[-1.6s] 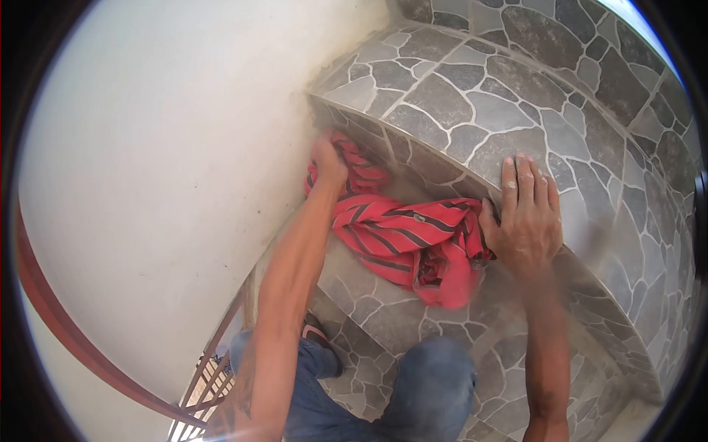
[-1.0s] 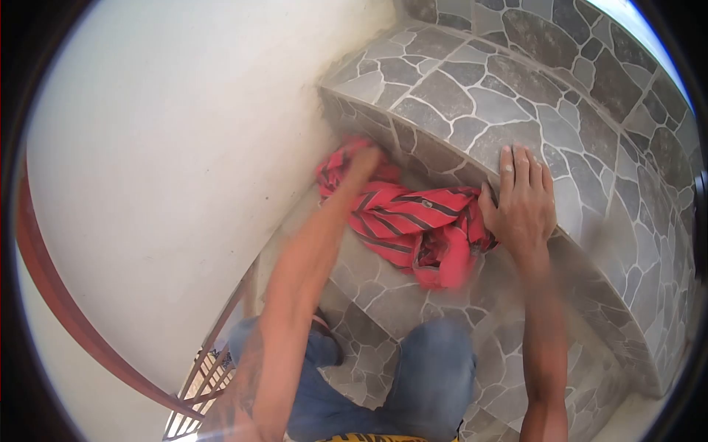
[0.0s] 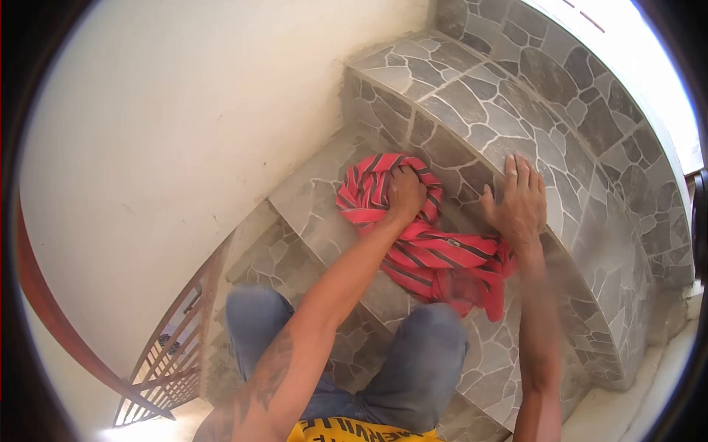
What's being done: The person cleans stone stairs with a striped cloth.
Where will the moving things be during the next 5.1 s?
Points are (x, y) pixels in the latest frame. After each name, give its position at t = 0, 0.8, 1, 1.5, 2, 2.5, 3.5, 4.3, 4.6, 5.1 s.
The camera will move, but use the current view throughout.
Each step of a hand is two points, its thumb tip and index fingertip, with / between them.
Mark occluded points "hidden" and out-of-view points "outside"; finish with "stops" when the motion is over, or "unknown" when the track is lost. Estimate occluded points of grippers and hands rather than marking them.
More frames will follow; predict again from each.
red striped cloth: (426, 243) (380, 203) (377, 202) (349, 212) (347, 206) (344, 210) (359, 206) (363, 206) (362, 216) (365, 197)
left hand: (418, 184)/(402, 166) (375, 161)/(366, 150) (380, 145)/(372, 139) (379, 167)/(375, 152) (370, 168)/(372, 156) (374, 165)/(371, 157) (396, 152)/(405, 143) (407, 143)/(404, 131) (412, 152)/(406, 140) (411, 115)/(402, 100)

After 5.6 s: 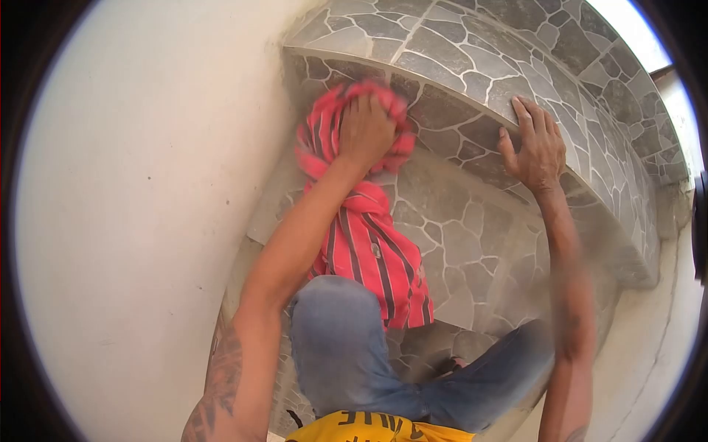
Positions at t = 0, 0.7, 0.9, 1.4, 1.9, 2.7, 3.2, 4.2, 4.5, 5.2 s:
red striped cloth: (365, 210) (331, 206) (351, 214) (354, 206) (358, 221) (462, 246) (427, 186) (371, 141) (367, 135) (346, 154)
left hand: (385, 121)/(376, 104) (330, 128)/(326, 121) (384, 143)/(379, 132) (425, 182)/(411, 163) (410, 281)/(422, 253) (356, 216)/(364, 196) (306, 266)/(306, 255) (246, 317)/(248, 310) (248, 321)/(250, 312) (278, 340)/(281, 332)
right hand: (508, 130)/(519, 98) (504, 134)/(516, 103) (503, 132)/(516, 101) (505, 132)/(520, 101) (350, 189)/(365, 156) (600, 235)/(593, 218) (331, 188)/(342, 178) (296, 176)/(306, 173) (305, 170)/(314, 166) (294, 202)/(299, 192)

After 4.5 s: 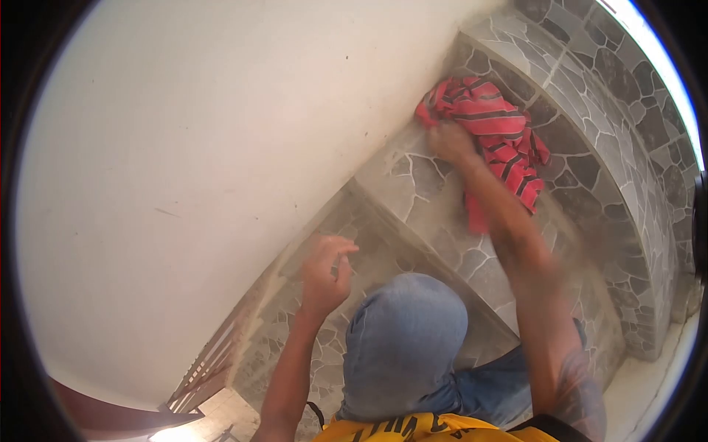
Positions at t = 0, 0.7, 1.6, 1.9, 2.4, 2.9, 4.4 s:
red striped cloth: (492, 135) (475, 142) (470, 148) (472, 145) (454, 153) (457, 151) (466, 152)
left hand: (341, 259)/(351, 249) (344, 295)/(352, 287) (358, 261)/(369, 255) (346, 246)/(360, 240) (366, 258)/(378, 252) (368, 264)/(380, 257) (344, 222)/(356, 213)
right hand: (428, 142)/(435, 142) (414, 165)/(418, 158) (377, 181)/(381, 174) (385, 179)/(392, 175) (383, 193)/(392, 188) (364, 191)/(370, 183) (412, 166)/(417, 169)

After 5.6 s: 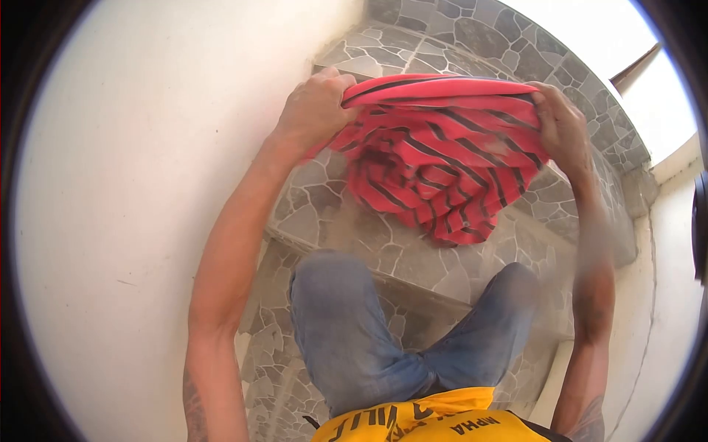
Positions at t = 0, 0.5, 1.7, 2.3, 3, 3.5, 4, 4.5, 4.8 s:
red striped cloth: (437, 149) (412, 210) (392, 202) (394, 198) (384, 207) (393, 201) (390, 198) (388, 209) (388, 210)
left hand: (359, 102)/(352, 89) (286, 208)/(300, 199) (339, 165)/(326, 154) (340, 152)/(331, 134) (328, 186)/(316, 164) (344, 149)/(330, 132) (342, 153)/(336, 143) (332, 182)/(315, 164) (340, 165)/(324, 150)
right hand: (537, 94)/(531, 81) (443, 274)/(441, 269) (475, 111)/(479, 97) stops

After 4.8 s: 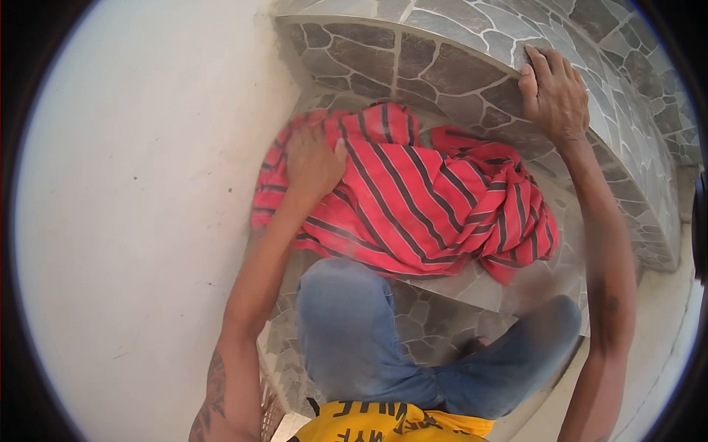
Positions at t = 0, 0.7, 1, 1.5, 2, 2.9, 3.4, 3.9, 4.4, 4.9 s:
red striped cloth: (407, 196) (409, 187) (407, 188) (406, 184) (411, 179) (407, 178) (409, 181) (397, 190) (393, 196) (417, 192)
left hand: (339, 140)/(315, 122) (350, 130)/(322, 101) (347, 134)/(322, 102) (354, 123)/(323, 91) (344, 121)/(336, 95) (342, 125)/(325, 103) (341, 130)/(319, 104) (333, 169)/(302, 140) (328, 200)/(297, 177) (372, 165)/(374, 139)

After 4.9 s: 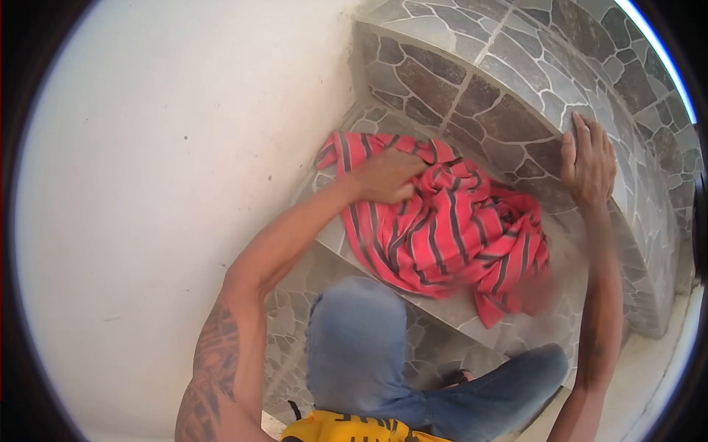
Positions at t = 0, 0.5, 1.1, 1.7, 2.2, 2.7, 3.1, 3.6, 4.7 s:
red striped cloth: (445, 221) (441, 208) (454, 221) (418, 226) (410, 228) (407, 231) (406, 230) (400, 236) (393, 230)
left hand: (410, 187)/(416, 163) (397, 141)/(388, 126) (440, 169)/(432, 146) (363, 194)/(346, 158) (357, 206)/(349, 162) (356, 209)/(350, 169) (338, 230)/(333, 190) (342, 233)/(327, 201) (331, 247)/(311, 203)

